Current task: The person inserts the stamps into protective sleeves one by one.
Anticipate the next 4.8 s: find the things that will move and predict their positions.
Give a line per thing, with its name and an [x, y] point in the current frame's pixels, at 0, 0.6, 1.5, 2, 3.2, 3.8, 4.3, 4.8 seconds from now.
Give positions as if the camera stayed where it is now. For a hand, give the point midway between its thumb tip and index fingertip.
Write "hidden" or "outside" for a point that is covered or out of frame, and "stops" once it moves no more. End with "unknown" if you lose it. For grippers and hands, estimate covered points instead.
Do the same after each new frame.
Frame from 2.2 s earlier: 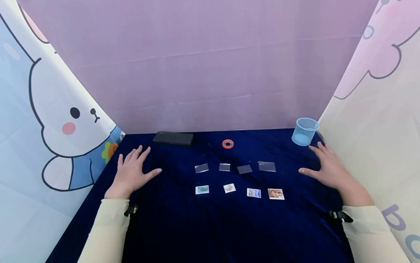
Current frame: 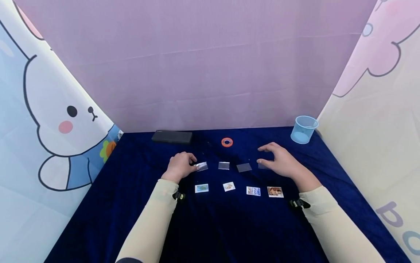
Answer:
clear plastic stamp sleeve: [201, 167] [201, 160] [195, 141] [195, 139] [189, 142] stops
left hand: [196, 165] [195, 162] [190, 142] [189, 140] [184, 142] stops
right hand: [257, 156] [250, 158] [233, 159] [222, 162] [203, 182] [201, 188] [204, 191] [204, 190]

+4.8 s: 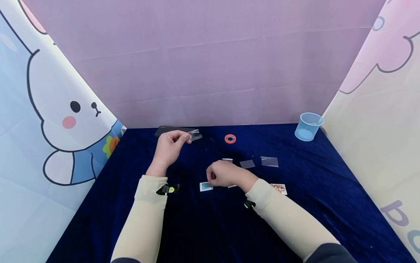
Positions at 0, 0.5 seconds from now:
blue-green postage stamp: [207, 186] [212, 177]
right hand: [210, 183] [214, 174]

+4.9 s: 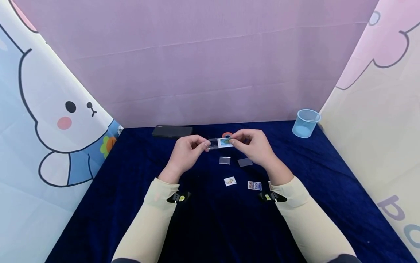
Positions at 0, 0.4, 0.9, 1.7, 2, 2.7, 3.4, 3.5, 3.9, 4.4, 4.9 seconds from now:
clear plastic stamp sleeve: [213, 144] [215, 143] [216, 143] [216, 142] [218, 143] [219, 144] [220, 146] [220, 146] [220, 145] [212, 139] [202, 140]
blue-green postage stamp: [226, 142] [226, 141] [226, 141] [224, 141] [222, 143] [221, 144] [221, 146] [221, 146] [221, 145] [213, 139] [203, 140]
left hand: [209, 145] [209, 143] [210, 140] [208, 139] [210, 140] [210, 142] [213, 143] [214, 143] [213, 143] [205, 139] [195, 138]
right hand: [229, 140] [229, 140] [229, 139] [232, 141] [229, 142] [227, 144] [227, 146] [227, 146] [227, 145] [228, 147] [230, 158]

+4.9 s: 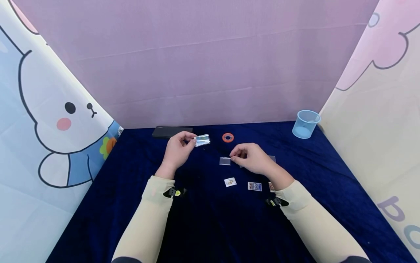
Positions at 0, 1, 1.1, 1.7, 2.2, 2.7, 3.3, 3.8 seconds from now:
clear plastic stamp sleeve: [202, 140] [194, 152] [194, 153] [195, 160] stops
blue-green postage stamp: [203, 140] [194, 151] [194, 153] [196, 160] stops
left hand: [195, 139] [188, 148] [188, 149] [189, 158] [190, 159] [190, 160] [190, 159] [195, 154]
right hand: [230, 158] [230, 176] [230, 177] [230, 183] [231, 184] [231, 185] [232, 185] [235, 178]

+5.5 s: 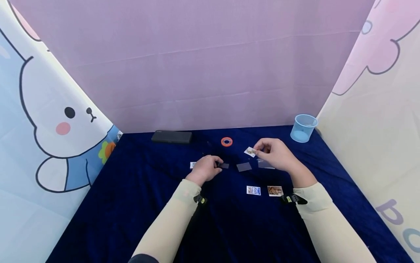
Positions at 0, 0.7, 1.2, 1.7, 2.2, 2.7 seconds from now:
small clear plastic stamp sleeve: [224, 166] [221, 155] [221, 147] stops
white stamp with orange picture: [251, 152] [251, 150] [250, 151] [245, 147] [237, 142] [238, 142]
left hand: [221, 166] [217, 154] [217, 148] [214, 146] [215, 148] [216, 144]
right hand: [254, 152] [254, 152] [252, 150] [246, 145] [240, 140] [241, 141]

